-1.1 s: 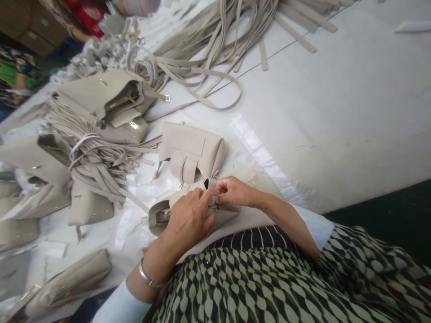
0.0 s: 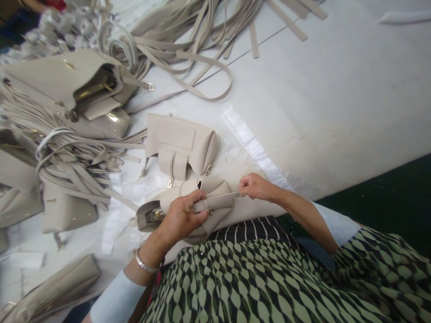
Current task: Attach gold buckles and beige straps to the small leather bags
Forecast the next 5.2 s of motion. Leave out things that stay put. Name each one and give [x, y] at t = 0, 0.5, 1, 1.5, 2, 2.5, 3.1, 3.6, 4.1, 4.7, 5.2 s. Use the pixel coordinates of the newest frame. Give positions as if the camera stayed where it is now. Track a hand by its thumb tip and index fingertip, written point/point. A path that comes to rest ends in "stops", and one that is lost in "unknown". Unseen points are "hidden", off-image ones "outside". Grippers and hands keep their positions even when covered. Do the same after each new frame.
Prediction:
small beige leather bag: [189, 205] [188, 205] [186, 204] [183, 207] [181, 207] [182, 210] [182, 204] [183, 201] [182, 201] [183, 199] [180, 202]
beige leather strap: [217, 201] [216, 198] [212, 215] [205, 221] [198, 222] [199, 228] [201, 209] [201, 207] [200, 207] [200, 207] [209, 211]
left hand: [206, 211]/[205, 205] [205, 213]/[205, 207] [208, 221]/[205, 215] [201, 225]/[192, 226] [195, 225]/[190, 229] [200, 228]/[195, 231] [200, 211]/[197, 215] [202, 213]/[199, 214] [200, 213]/[199, 214] [202, 211]/[199, 213] [206, 217]/[202, 210]
right hand: [242, 193]/[243, 194] [231, 192]/[228, 185] [219, 218]/[221, 219] [215, 224]/[216, 224] [206, 227]/[207, 224] [207, 231]/[209, 230] [209, 213]/[208, 213] [208, 211]/[209, 212] [206, 212]/[210, 212] [204, 210]/[208, 211] [210, 210]/[196, 197]

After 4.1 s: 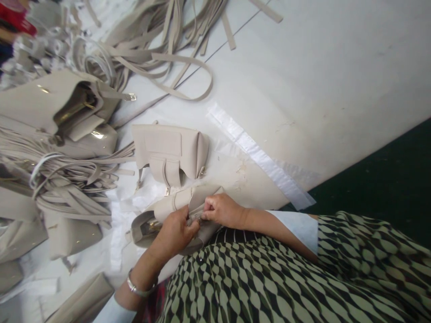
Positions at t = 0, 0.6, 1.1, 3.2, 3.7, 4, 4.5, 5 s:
small beige leather bag: [179, 208] [179, 206] [177, 209] [180, 227] stops
beige leather strap: [197, 212] [197, 212] [208, 214] [190, 232] stops
left hand: [197, 219]/[196, 219] [198, 216]/[196, 219] [203, 222]/[198, 215] [131, 283]/[127, 280] [144, 266]/[145, 261] [124, 282]/[122, 278] [214, 317]/[217, 298] [310, 217]/[306, 202]
right hand: [204, 217]/[207, 215] [202, 215]/[206, 214] [205, 214]/[189, 203] unknown

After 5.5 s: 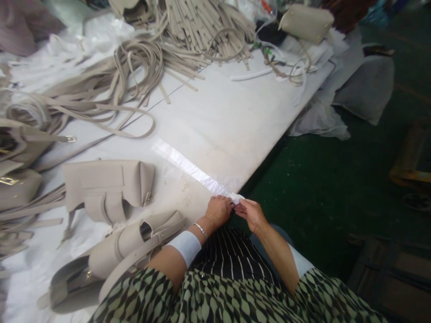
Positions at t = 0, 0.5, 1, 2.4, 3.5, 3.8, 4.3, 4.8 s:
small piece of white wrapping film: [236, 198] [234, 198] [234, 195] [124, 221] [102, 243] [91, 251] [87, 267] [67, 266]
left hand: [231, 204]/[229, 205] [228, 201]/[225, 205] [224, 200]/[223, 204] [85, 250]/[98, 236] [93, 245]/[113, 250] [77, 253]/[100, 256] [63, 260]/[86, 263] [45, 260]/[84, 255]
right hand: [238, 199]/[237, 201] [232, 197]/[230, 203] [231, 197]/[230, 199] [110, 218]/[129, 220] [91, 245]/[120, 237] [85, 255]/[121, 242] [77, 261]/[107, 259] [67, 287]/[80, 252]

